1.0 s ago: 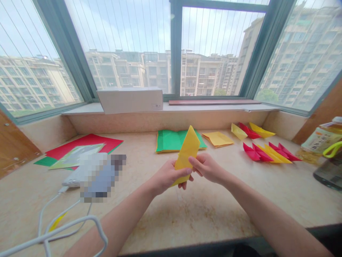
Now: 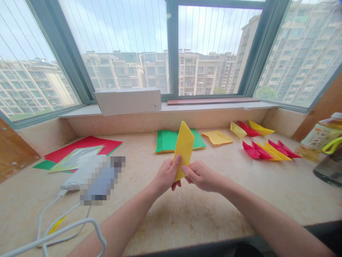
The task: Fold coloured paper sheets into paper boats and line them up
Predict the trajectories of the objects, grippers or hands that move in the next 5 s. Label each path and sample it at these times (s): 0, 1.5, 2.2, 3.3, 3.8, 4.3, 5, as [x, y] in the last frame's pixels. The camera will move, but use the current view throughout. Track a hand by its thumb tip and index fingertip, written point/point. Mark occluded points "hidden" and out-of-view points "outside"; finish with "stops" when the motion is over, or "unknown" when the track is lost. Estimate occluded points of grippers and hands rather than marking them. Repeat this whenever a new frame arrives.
yellow paper boat: [183, 148] [192, 163] [195, 146] [184, 156] [184, 159] [186, 160] [184, 166]
left hand: [181, 155]/[187, 176] [189, 170]/[181, 182] [172, 148]/[167, 147] [184, 161]/[182, 147] [181, 159]/[184, 149] [181, 160]/[186, 153] [182, 164]/[185, 161]
right hand: [182, 169]/[191, 185] [202, 145]/[198, 165] [220, 136]/[204, 143] [188, 151]/[185, 144] [189, 155]/[184, 145] [191, 157]/[185, 145] [188, 162]/[182, 160]

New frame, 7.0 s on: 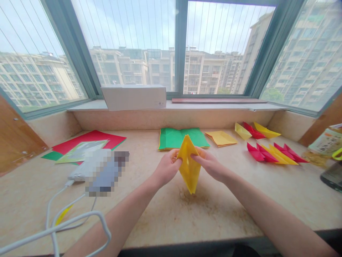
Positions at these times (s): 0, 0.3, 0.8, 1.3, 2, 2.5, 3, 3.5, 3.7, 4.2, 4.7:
yellow paper boat: [189, 163] [187, 167] [189, 170] [188, 167] [189, 149] [201, 145] [201, 153] [205, 145] [215, 124] [236, 122] [233, 128]
left hand: [185, 159]/[188, 155] [181, 161]/[186, 164] [181, 169]/[190, 161] [183, 164]/[188, 154] [184, 153]/[181, 145] [182, 158]/[183, 155] [179, 157]/[180, 163] [183, 153]/[184, 153] [196, 148]/[196, 145] [224, 147]/[222, 145] [213, 148]/[211, 149]
right hand: [190, 155]/[184, 152] [188, 157]/[184, 160] [191, 155]/[187, 158] [192, 155]/[189, 148] [192, 156]/[192, 161] [203, 148]/[203, 153] [207, 160]/[208, 154] [213, 149]/[210, 147] [221, 139]/[219, 137] [238, 134]/[234, 135] [237, 136]/[233, 137]

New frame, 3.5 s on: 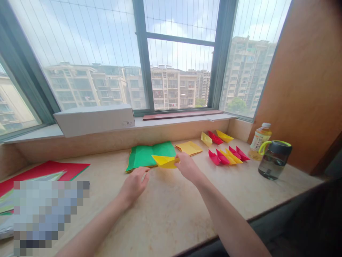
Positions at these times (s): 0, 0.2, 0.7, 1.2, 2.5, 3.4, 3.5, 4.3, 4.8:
yellow paper boat: [165, 162] [174, 141] [194, 136] [196, 140] [193, 143] stops
golden yellow paper sheet: [190, 148] [190, 148] [190, 148] [190, 148] [179, 151] [145, 169] [150, 174] [148, 175] [150, 172]
left hand: [149, 173]/[151, 172] [164, 165]/[165, 161] [190, 159]/[190, 157] [180, 162]/[180, 162] [151, 192]/[153, 196] [146, 177]/[153, 173] [145, 176]/[151, 176] [141, 174]/[146, 169] [140, 173]/[147, 168]
right hand: [178, 163]/[175, 161] [184, 153]/[183, 151] [200, 145]/[198, 147] [202, 146]/[199, 147] [178, 160]/[181, 161] [147, 194]/[141, 195] [147, 196]/[140, 197] [158, 170]/[159, 170] [161, 165]/[161, 163]

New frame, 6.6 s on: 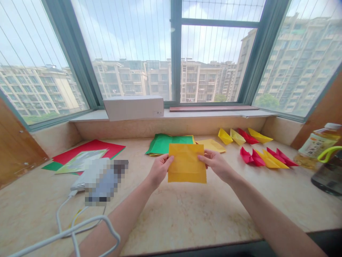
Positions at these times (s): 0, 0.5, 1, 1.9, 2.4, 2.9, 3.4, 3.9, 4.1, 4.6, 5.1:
golden yellow paper sheet: [187, 163] [186, 169] [187, 169] [194, 172] [189, 168] [193, 177] [189, 171] [195, 202] [190, 206] [196, 174] [186, 166]
left hand: [177, 157]/[179, 155] [173, 155]/[177, 155] [177, 158]/[179, 160] [181, 160]/[185, 165] [176, 156]/[177, 166] [183, 167]/[178, 177] [178, 159]/[172, 170] [180, 167]/[188, 185] [192, 185]/[194, 189] [188, 172]/[192, 166] [182, 159]/[183, 163]
right hand: [198, 158]/[194, 155] [202, 160]/[195, 158] [202, 160]/[196, 160] [202, 150]/[199, 150] [200, 152]/[197, 152] [191, 166]/[190, 169] [199, 160]/[198, 163] [193, 171]/[191, 167] [188, 172]/[187, 165] [195, 160]/[196, 146] [193, 164]/[191, 160]

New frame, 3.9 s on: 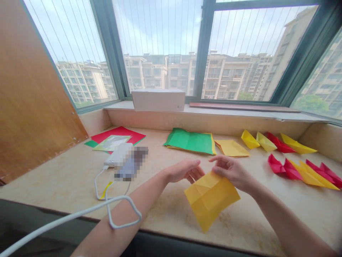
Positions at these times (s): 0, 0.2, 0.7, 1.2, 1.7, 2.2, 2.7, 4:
golden yellow paper sheet: [212, 198] [206, 200] [215, 171] [204, 161] [202, 161] [206, 161] [207, 158] [207, 165]
left hand: [200, 161]/[206, 180] [211, 181]/[212, 185] [208, 167]/[211, 162] [201, 154]/[201, 158] [194, 149]/[203, 155] [199, 154]/[199, 155] [200, 153]/[199, 151] [206, 166]/[203, 164]
right hand: [213, 168]/[209, 163] [207, 167]/[205, 161] [216, 157]/[217, 143] [212, 161]/[209, 156] [208, 168]/[199, 157] [212, 161]/[208, 154] [215, 158]/[213, 156] [220, 162]/[220, 163]

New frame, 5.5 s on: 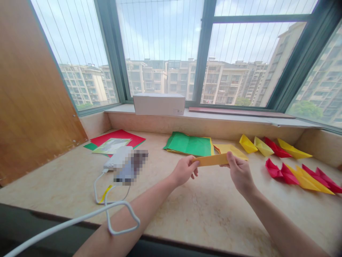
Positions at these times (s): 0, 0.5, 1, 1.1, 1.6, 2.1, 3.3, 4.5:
golden yellow paper sheet: [211, 161] [224, 162] [215, 170] [215, 170] [209, 167] [210, 159] [204, 176] [206, 166]
left hand: [201, 161]/[199, 166] [212, 172]/[210, 176] [210, 171]/[207, 177] [209, 171]/[207, 175] [212, 177]/[214, 166] [207, 167]/[211, 163] unknown
right hand: [229, 153]/[219, 158] [213, 160]/[203, 162] [220, 158]/[213, 169] [221, 159]/[211, 170] [212, 160]/[202, 162] [210, 162]/[205, 156] [214, 169]/[203, 164] [209, 166]/[207, 164]

